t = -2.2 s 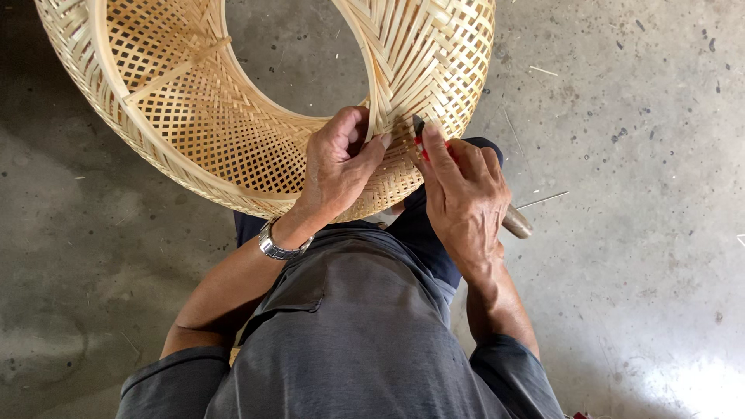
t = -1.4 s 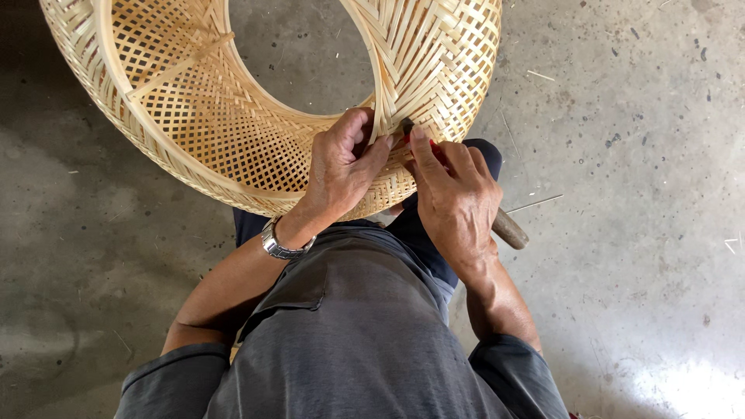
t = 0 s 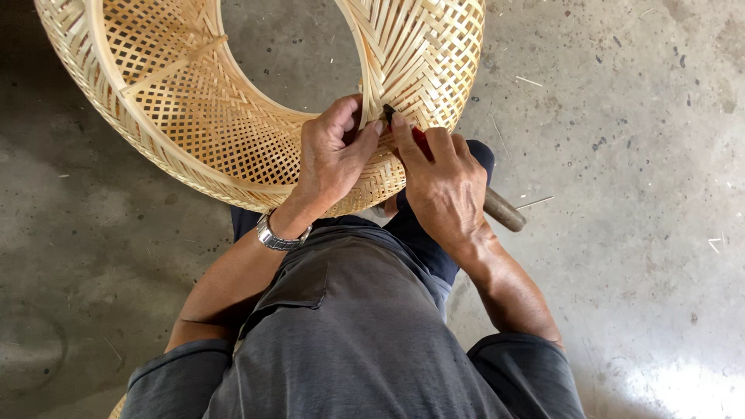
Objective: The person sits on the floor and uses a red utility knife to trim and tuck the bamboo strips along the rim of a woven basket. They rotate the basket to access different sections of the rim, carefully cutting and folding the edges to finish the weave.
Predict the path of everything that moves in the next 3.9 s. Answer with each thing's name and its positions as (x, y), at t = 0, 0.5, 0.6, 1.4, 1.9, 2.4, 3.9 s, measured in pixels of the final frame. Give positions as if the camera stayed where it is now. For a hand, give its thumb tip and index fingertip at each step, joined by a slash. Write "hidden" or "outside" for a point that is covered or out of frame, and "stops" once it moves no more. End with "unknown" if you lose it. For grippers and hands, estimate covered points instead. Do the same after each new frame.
round woven bamboo basket: (263, 85) (270, 85) (272, 81) (286, 91) (273, 89) (260, 87) (252, 82)
red knife with wooden handle: (449, 165) (458, 166) (453, 167) (456, 165) (426, 180) (423, 171) (447, 153)
left hand: (376, 120)/(378, 103) (378, 123)/(381, 108) (377, 124)/(379, 111) (361, 119)/(357, 117) (371, 133)/(368, 119) (377, 136)/(373, 121) (378, 125)/(373, 113)
right hand: (397, 170)/(400, 117) (406, 147)/(406, 113) (408, 150)/(412, 117) (438, 147)/(462, 111) (406, 168)/(411, 145) (410, 157)/(405, 148) (399, 148)/(421, 113)

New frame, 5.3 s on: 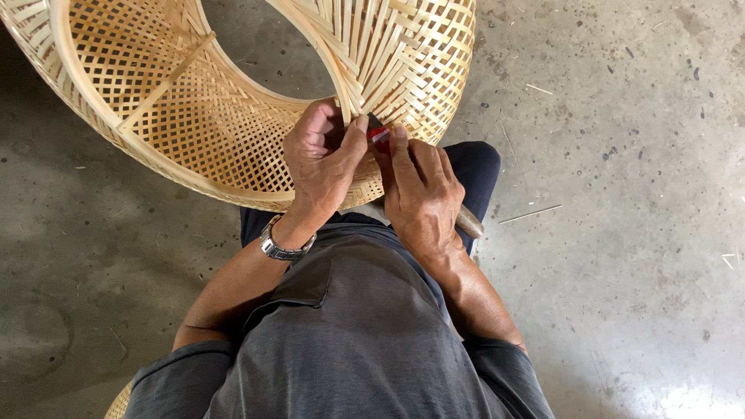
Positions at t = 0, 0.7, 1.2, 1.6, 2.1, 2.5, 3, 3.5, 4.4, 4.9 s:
round woven bamboo basket: (244, 84) (248, 79) (254, 78) (259, 80) (268, 83) (272, 86) (269, 91) stops
red knife with wooden handle: (417, 172) (414, 173) (408, 181) (411, 181) (413, 184) stops
left hand: (363, 117)/(360, 116) (372, 122)/(362, 107) (374, 124)/(363, 112) (380, 122)/(367, 115) (380, 120)/(370, 115) (381, 125)/(368, 122) (371, 123)/(360, 115) (377, 124)/(364, 121) (386, 128)/(371, 118) (384, 128)/(373, 114)
right hand: (382, 155)/(397, 123) (383, 158)/(396, 127) (389, 150)/(406, 102) (405, 138)/(410, 93) (410, 139)/(414, 90) (410, 143)/(409, 97) (412, 142)/(404, 100) (400, 145)/(405, 100) (417, 126)/(403, 118) (413, 133)/(399, 119)

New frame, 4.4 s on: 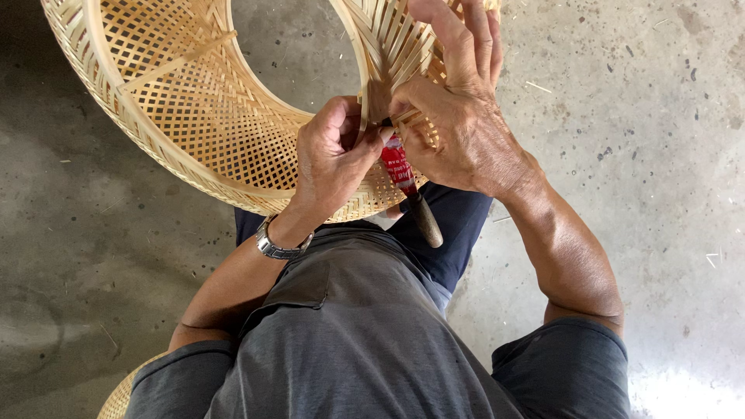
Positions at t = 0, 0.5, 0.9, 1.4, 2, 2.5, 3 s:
round woven bamboo basket: (272, 87) (275, 87) (274, 87) (263, 86) (245, 84) (261, 76) (297, 75)
red knife with wooden handle: (409, 187) (410, 188) (411, 188) (401, 173) (467, 177) (482, 145) (482, 135)
left hand: (390, 128)/(375, 117) (387, 128)/(377, 113) (388, 125)/(374, 111) (374, 115)/(366, 99) (347, 96)/(343, 99) (355, 115)/(353, 112) outside/(353, 11)
right hand: (421, 127)/(407, 118) (416, 133)/(403, 119) (413, 130)/(401, 118) (415, 174)/(436, 156) (458, 187)/(460, 172) (472, 140)/(469, 136) (438, 139)/(477, 96)

